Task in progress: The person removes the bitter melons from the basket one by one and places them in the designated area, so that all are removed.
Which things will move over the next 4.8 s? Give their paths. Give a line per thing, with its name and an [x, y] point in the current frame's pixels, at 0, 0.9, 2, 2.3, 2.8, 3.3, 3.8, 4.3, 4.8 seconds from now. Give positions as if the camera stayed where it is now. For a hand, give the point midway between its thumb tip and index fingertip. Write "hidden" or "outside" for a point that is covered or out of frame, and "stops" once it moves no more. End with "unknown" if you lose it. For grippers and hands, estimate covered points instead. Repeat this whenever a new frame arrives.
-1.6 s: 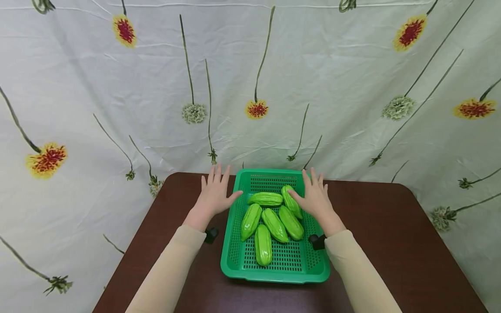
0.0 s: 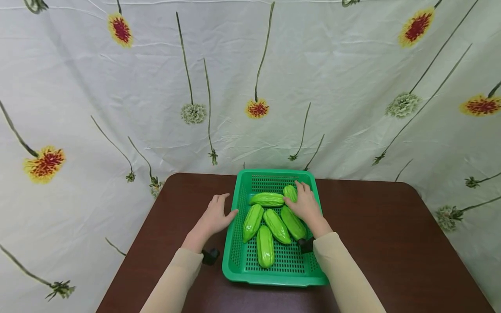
green bitter melon: [292, 199] [292, 199] [291, 200] [290, 199] [291, 194] [297, 189] [322, 185] [339, 202] [337, 214]
right hand: [281, 189] [281, 193] [281, 197] [280, 196] [281, 190] [288, 182] [315, 177] [331, 194] [329, 207]

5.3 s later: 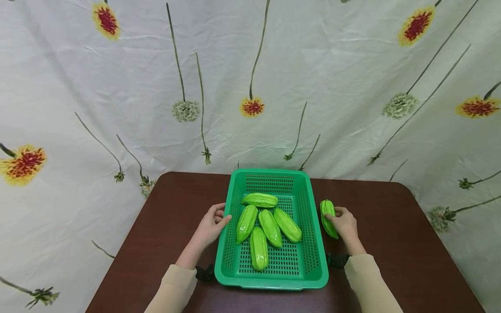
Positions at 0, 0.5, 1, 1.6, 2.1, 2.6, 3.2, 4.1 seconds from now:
right hand: [320, 211] [320, 211] [320, 210] [317, 186] [289, 185] [275, 198] [273, 208] [274, 219]

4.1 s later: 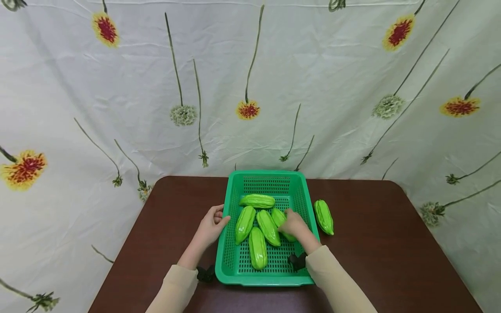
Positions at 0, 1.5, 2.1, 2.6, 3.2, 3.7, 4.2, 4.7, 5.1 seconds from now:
green bitter melon: [284, 224] [293, 194] [311, 191] [328, 193] [339, 205] [341, 214] [342, 221] stops
right hand: [272, 219] [283, 189] [301, 185] [318, 188] [329, 201] [332, 210] [332, 215] stops

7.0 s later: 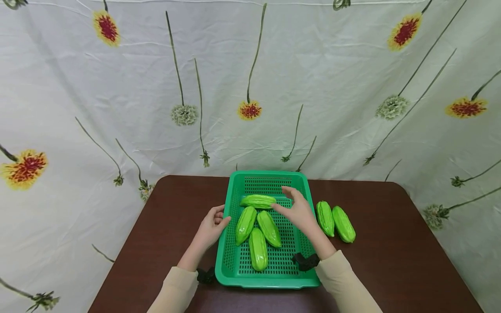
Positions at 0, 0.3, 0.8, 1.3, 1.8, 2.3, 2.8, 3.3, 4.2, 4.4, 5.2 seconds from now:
green bitter melon: [269, 229] [269, 229] [269, 229] [269, 229] [269, 228] [269, 228] [273, 216] [283, 202] [327, 194] [337, 198] [360, 212]
right hand: [267, 194] [261, 200] [258, 210] [257, 218] [258, 221] [258, 221] [261, 210] [273, 194] [319, 187] [329, 189] [351, 207]

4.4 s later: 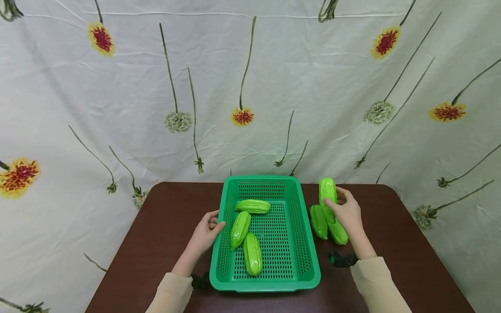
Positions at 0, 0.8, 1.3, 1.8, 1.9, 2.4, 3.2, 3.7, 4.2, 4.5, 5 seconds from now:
green bitter melon: [328, 200] [351, 214] [352, 224] [352, 230] stops
right hand: [321, 192] [343, 209] [345, 219] [345, 224] [345, 225] [344, 225] [338, 202] [311, 189] [272, 194] [255, 201] [242, 217]

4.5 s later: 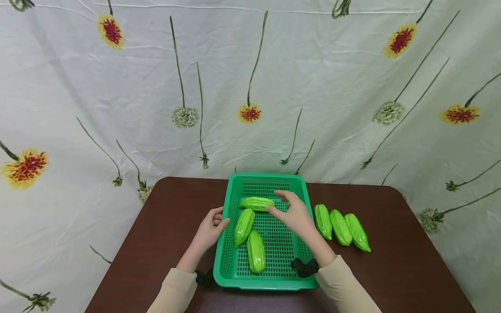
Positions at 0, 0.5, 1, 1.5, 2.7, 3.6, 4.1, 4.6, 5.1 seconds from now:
green bitter melon: [256, 251] [256, 251] [256, 251] [256, 251] [257, 245] [270, 217] [286, 208] [311, 204] [331, 213]
right hand: [261, 199] [246, 215] [243, 227] [243, 233] [244, 232] [259, 204] [277, 194] [302, 190] [322, 196]

